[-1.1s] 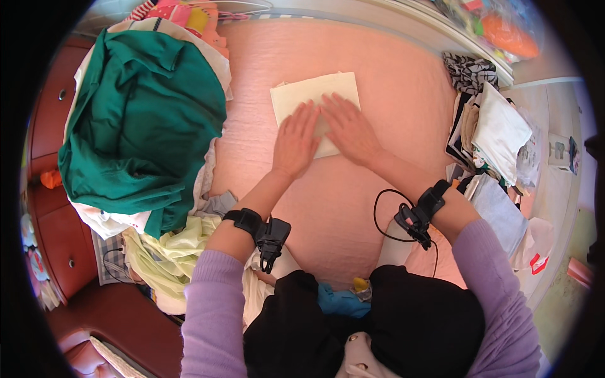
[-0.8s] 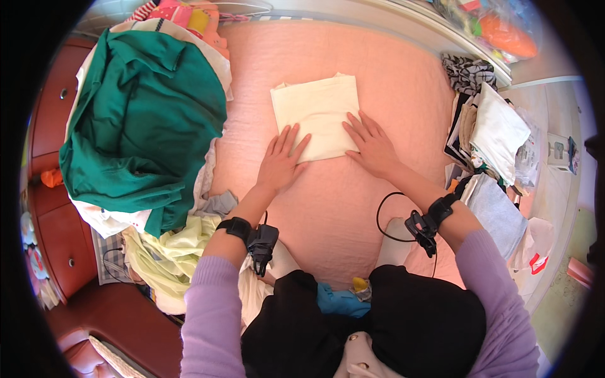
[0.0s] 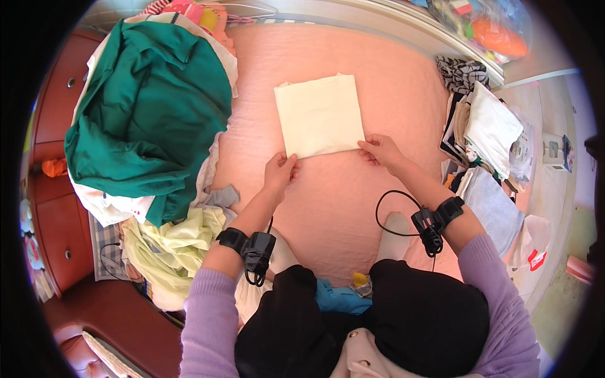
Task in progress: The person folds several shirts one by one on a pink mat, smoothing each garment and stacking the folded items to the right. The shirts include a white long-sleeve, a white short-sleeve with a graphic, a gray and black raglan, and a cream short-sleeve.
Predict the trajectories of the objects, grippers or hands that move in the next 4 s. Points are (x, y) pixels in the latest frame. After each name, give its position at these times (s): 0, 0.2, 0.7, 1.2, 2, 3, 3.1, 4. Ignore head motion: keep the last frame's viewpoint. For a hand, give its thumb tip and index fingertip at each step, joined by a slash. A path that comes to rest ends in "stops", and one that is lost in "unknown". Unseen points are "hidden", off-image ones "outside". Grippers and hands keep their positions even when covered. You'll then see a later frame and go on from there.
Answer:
folded cream shirt: (320, 116) (323, 126) (329, 138) (487, 115) (504, 129) (496, 131) stops
pale yellow-green zip jacket: (172, 250) (172, 250) (172, 250) (172, 250) (172, 250) (172, 250) (172, 250) (154, 266)
left hand: (295, 155)/(295, 159) (297, 161)/(294, 167) (301, 150)/(299, 143) (439, 99)/(430, 70) (465, 147)/(471, 131) (289, 122)/(295, 107) (228, 140)/(230, 128) (201, 211)/(199, 204)
right hand: (357, 145)/(360, 148) (363, 147)/(367, 151) (350, 140)/(353, 138) (493, 131)/(484, 110) (504, 144)/(504, 138) (464, 114)/(476, 99) (472, 111)/(484, 96) (448, 90)/(451, 69)

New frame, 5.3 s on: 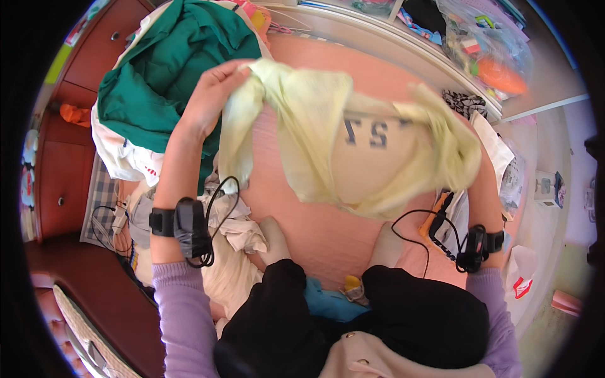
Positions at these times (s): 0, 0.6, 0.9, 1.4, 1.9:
pale yellow-green zip jacket: (350, 142) (325, 123) (324, 124) (340, 144) (338, 147)
left hand: (247, 74)/(259, 69) (281, 173)/(280, 173) (290, 165)/(290, 167) (318, 204)/(317, 204) (319, 210)/(324, 204)
right hand: (440, 120)/(430, 113) (393, 151)/(390, 150) (343, 174)/(346, 178) (381, 203)/(393, 202) (360, 126)/(354, 117)

